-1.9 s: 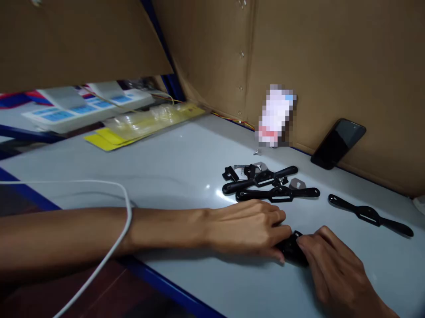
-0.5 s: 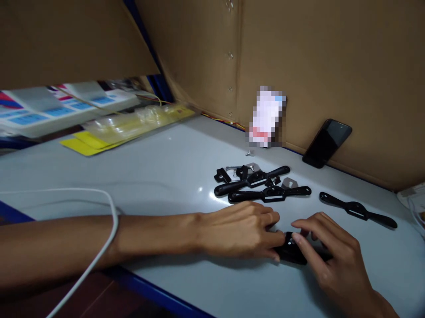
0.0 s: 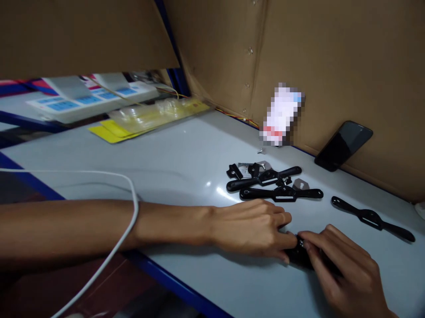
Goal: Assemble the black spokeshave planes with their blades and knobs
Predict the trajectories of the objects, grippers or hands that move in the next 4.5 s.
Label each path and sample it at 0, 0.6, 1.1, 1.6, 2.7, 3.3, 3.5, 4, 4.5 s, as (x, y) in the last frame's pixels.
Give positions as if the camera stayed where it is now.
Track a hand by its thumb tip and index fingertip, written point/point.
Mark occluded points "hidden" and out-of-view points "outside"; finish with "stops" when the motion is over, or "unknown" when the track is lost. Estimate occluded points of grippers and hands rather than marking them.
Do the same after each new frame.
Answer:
right hand: (313, 241)/(301, 240) (311, 249)/(302, 255) (312, 249)/(304, 255) (314, 247)/(305, 252) (322, 255)/(314, 265) (304, 267)/(306, 250) (308, 266)/(306, 250) (312, 268)/(315, 263) (312, 260)/(310, 247)

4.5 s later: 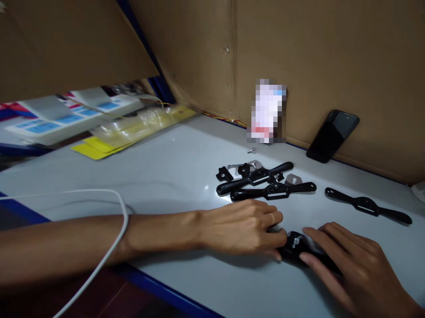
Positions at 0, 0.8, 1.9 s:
black spokeshave body: (295, 249) (293, 256) (302, 235)
left hand: (278, 256)/(274, 238) (280, 265)/(278, 244) (278, 216)/(269, 228)
right hand: (307, 254)/(305, 241) (311, 255)/(302, 255) (330, 247)/(319, 242)

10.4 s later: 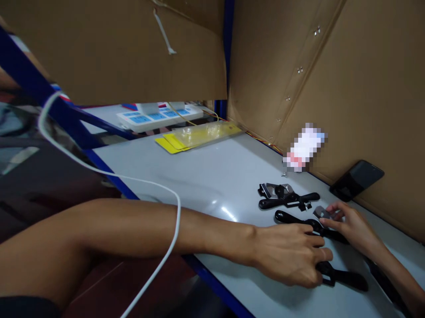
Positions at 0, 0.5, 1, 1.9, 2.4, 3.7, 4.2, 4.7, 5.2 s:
slotted steel blade: (322, 213) (333, 257) (327, 259) (323, 266) (326, 269) (326, 269) (326, 269) hidden hidden
black blade cap: (281, 191) (281, 191) (281, 191) (281, 191) (281, 191) (281, 187) (316, 209) (330, 263) (328, 266)
left hand: (316, 275)/(302, 274) (308, 273)/(302, 256) (312, 258)/(300, 256) (309, 254)/(297, 257) (308, 270)/(302, 257) (315, 276)/(311, 260) (312, 274)/(307, 259) (307, 270)/(299, 258) (307, 274)/(302, 260)
right hand: (320, 217)/(327, 213) (338, 254)/(334, 252) (329, 259)/(329, 264) (326, 262)/(327, 273) (340, 259)/(336, 261) (281, 194)/(280, 186) (316, 205)/(316, 209) (329, 263)/(330, 272) (344, 248)/(341, 254)

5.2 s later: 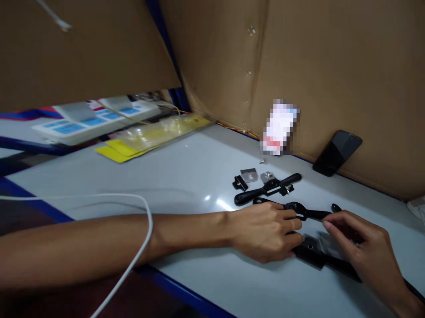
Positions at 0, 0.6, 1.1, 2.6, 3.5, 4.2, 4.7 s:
small silver screw knob: (262, 162) (262, 162) (263, 164) (306, 233) (312, 244) (310, 242) (313, 246)
left hand: (293, 255)/(287, 243) (301, 256)/(297, 242) (298, 255)/(293, 240) (292, 239)/(287, 241) (290, 249)/(284, 248) stops
right hand: (327, 224)/(326, 230) (270, 161)/(276, 162) (261, 157)/(264, 154) (315, 239)/(305, 242) (318, 236)/(322, 259) (319, 243)/(310, 251) (322, 244)/(317, 262)

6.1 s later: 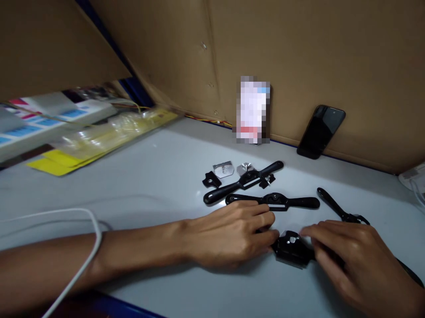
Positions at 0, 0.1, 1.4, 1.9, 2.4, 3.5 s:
black spokeshave body: (292, 251) (292, 251) (290, 251) (293, 250) (290, 248) (369, 215)
left hand: (272, 242)/(271, 239) (272, 243)/(271, 240) (271, 245)/(269, 241) (271, 247)/(270, 241) (276, 243)/(276, 231) (269, 214)/(270, 210)
right hand: (319, 241)/(301, 246) (318, 245)/(303, 258) (294, 242)/(303, 256) (303, 232)/(312, 246) (298, 246)/(294, 228) (355, 206)/(353, 203)

